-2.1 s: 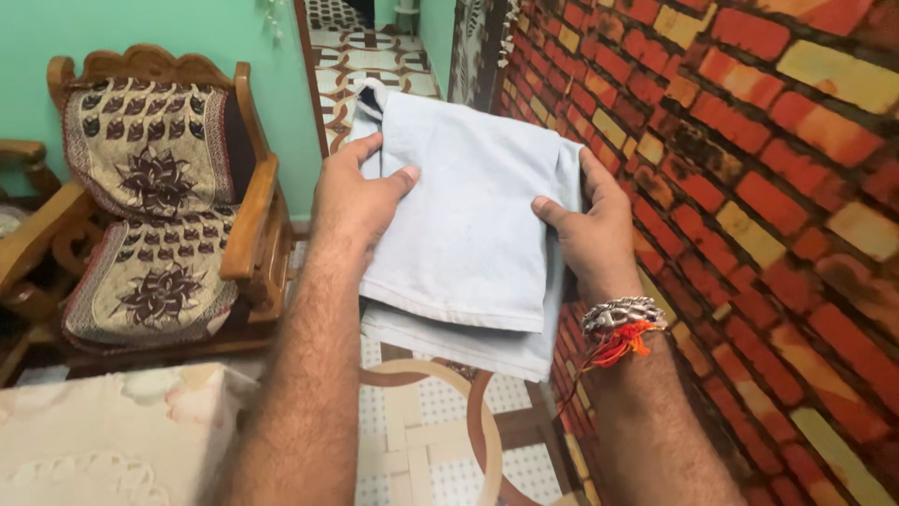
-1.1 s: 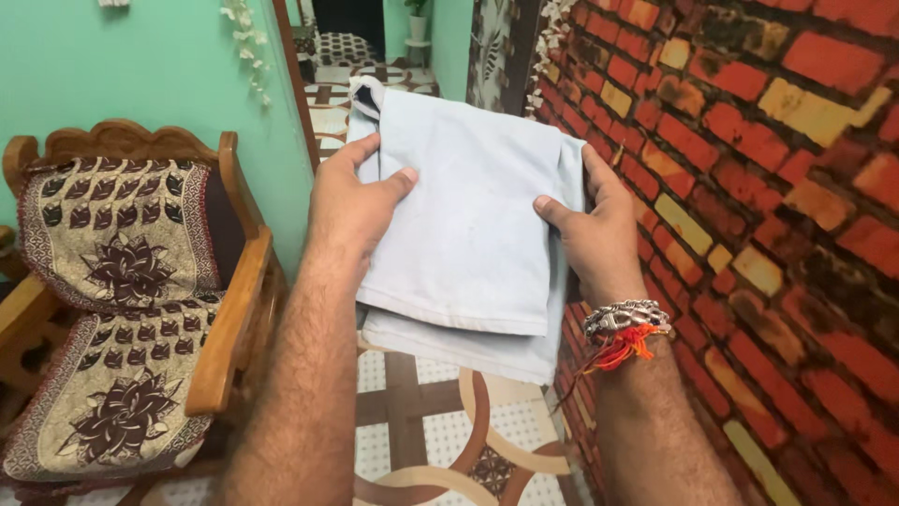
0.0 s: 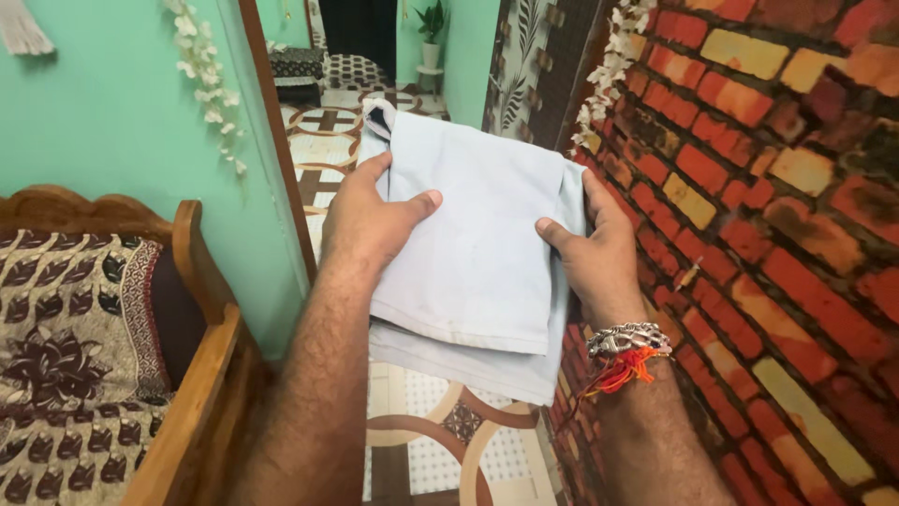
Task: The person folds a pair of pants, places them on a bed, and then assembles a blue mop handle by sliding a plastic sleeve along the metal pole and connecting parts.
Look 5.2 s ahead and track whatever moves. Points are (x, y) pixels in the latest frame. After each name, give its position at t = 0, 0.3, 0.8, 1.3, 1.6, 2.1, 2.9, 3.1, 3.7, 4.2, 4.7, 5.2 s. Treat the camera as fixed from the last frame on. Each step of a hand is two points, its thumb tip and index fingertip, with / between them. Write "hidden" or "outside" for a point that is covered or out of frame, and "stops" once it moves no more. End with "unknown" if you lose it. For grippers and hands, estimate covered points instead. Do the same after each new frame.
folded light blue pants: (473, 253) (445, 211) (447, 154) (462, 115) (449, 103) (419, 68) (412, 40) (412, 33) (379, 21) (345, 12) outside outside
left hand: (435, 200)/(384, 157) (409, 161)/(366, 125) (409, 110)/(381, 83) (421, 77)/(405, 54) (405, 65)/(394, 47) (380, 34)/(374, 18) (378, 11)/outside (379, 8)/outside outside outside outside outside
right hand: (539, 223)/(583, 169) (503, 179)/(546, 139) (491, 128)/(525, 92) (501, 94)/(525, 62) (484, 83)/(507, 54) (451, 52)/(474, 27) (437, 24)/(453, 2) (434, 16)/outside (398, 6)/outside outside outside outside

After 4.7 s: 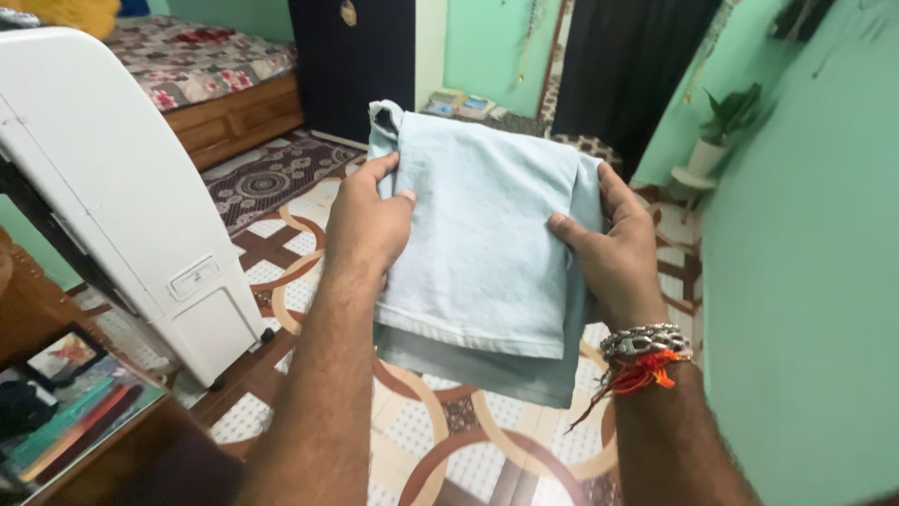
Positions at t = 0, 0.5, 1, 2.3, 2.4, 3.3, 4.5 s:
folded light blue pants: (483, 253) (477, 200) (417, 133) (380, 65) (374, 64) (307, 35) (248, 16)
left hand: (412, 194)/(395, 156) (418, 155)/(401, 129) (366, 93)/(354, 69) (342, 38)/(327, 24) (336, 38)/(321, 24) (273, 17)/(260, 2) (213, 3)/outside
right hand: (551, 219)/(600, 165) (526, 168)/(561, 125) (458, 106)/(490, 71) (404, 45)/(417, 20) (397, 43)/(411, 18) (328, 14)/outside outside

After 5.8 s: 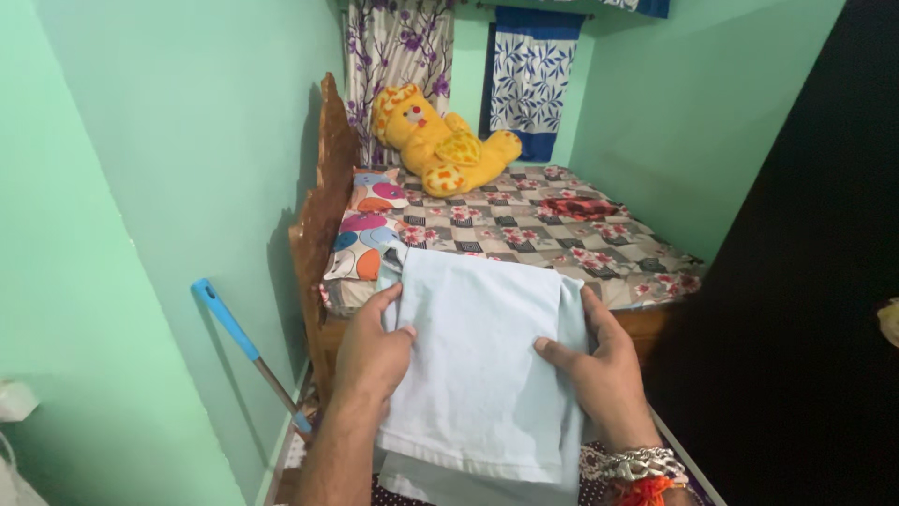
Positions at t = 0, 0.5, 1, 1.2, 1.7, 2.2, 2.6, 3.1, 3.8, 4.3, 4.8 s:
folded light blue pants: (482, 372) (463, 275) (448, 229) (451, 213) (480, 179) (501, 166) (535, 160) (604, 156) (635, 182) (646, 205) (643, 210)
left hand: (411, 328)/(398, 286) (419, 256)/(410, 226) (414, 223)/(411, 199) (416, 206)/(413, 186) (447, 175)/(442, 159) (475, 164)/(473, 148) (513, 156)/(508, 139) (579, 154)/(574, 138) (611, 189)/(605, 188) (626, 208)/(608, 209) (636, 140)/(627, 138)
right hand: (535, 342)/(587, 291) (509, 267)/(550, 230) (489, 227)/(524, 200) (487, 213)/(517, 189) (506, 181)/(529, 160) (528, 170)/(553, 155) (562, 167)/(590, 155) (629, 159)/(653, 145) (655, 177)/(667, 163) (662, 201)/(668, 187) (662, 138)/(667, 131)

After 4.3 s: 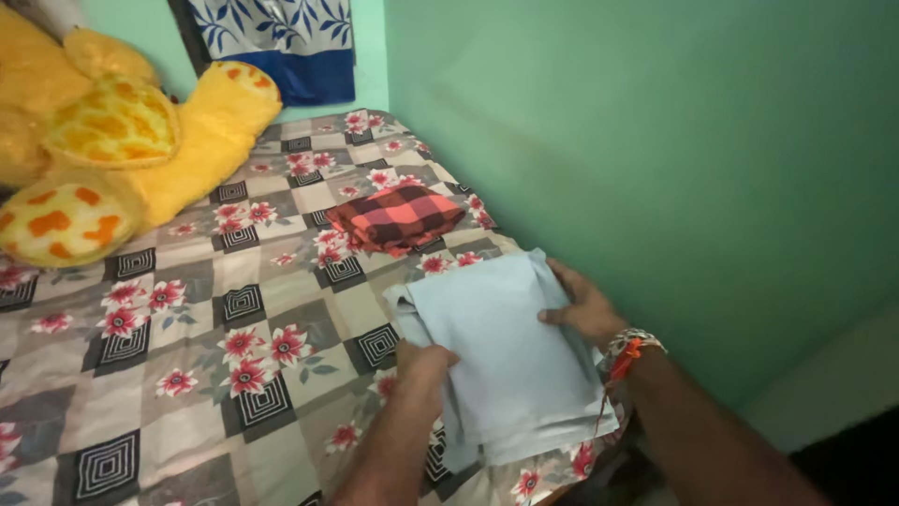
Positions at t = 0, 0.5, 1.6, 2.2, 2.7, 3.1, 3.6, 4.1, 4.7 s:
folded light blue pants: (506, 358) (499, 382) (499, 382) (499, 382) hidden hidden hidden hidden hidden
left hand: (456, 358)/(418, 342) (447, 178)/(424, 156) outside unknown
right hand: (541, 319)/(548, 261) (523, 164)/(533, 128) (166, 142)/(174, 56) outside outside outside unknown

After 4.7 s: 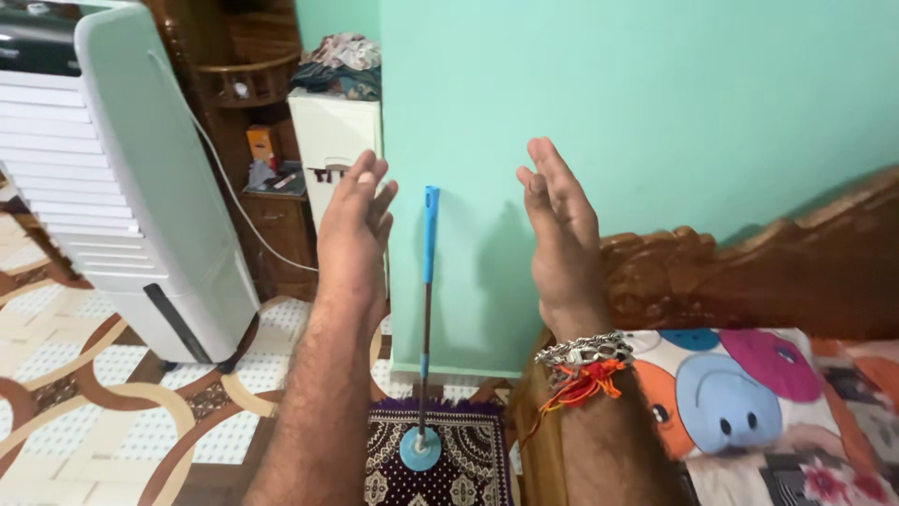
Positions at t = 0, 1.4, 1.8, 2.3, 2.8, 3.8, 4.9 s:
blue-handled metal mop: (427, 320) (427, 310) (426, 315) (364, 234) (160, 74) outside outside
left hand: (364, 178)/(369, 153) (388, 206)/(385, 195) (374, 214)/(369, 201) (350, 196)/(328, 175) (143, 2)/outside outside outside
right hand: (537, 175)/(542, 142) (432, 248)/(451, 242) (423, 263)/(432, 261) (344, 168)/(347, 162) outside outside outside

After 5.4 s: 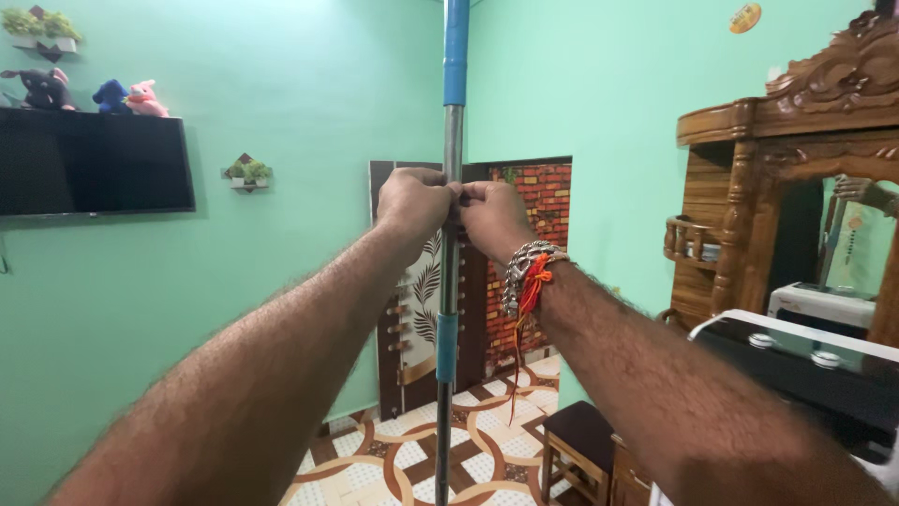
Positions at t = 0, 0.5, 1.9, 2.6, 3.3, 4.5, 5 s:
blue-handled metal mop: (449, 246) (428, 245) (413, 321) (389, 319) (420, 304) (421, 283) (422, 283)
left hand: (455, 188)/(445, 183) (433, 198)/(425, 194) (416, 294)/(414, 288) (394, 295)/(392, 289) (422, 283)/(420, 279) (426, 267)/(426, 263) (428, 267)/(429, 264)
right hand: (447, 201)/(444, 200) (425, 202)/(419, 204) (413, 299)/(412, 293) (392, 304)/(392, 296) (422, 291)/(419, 286) (424, 271)/(423, 268) (426, 271)/(426, 268)

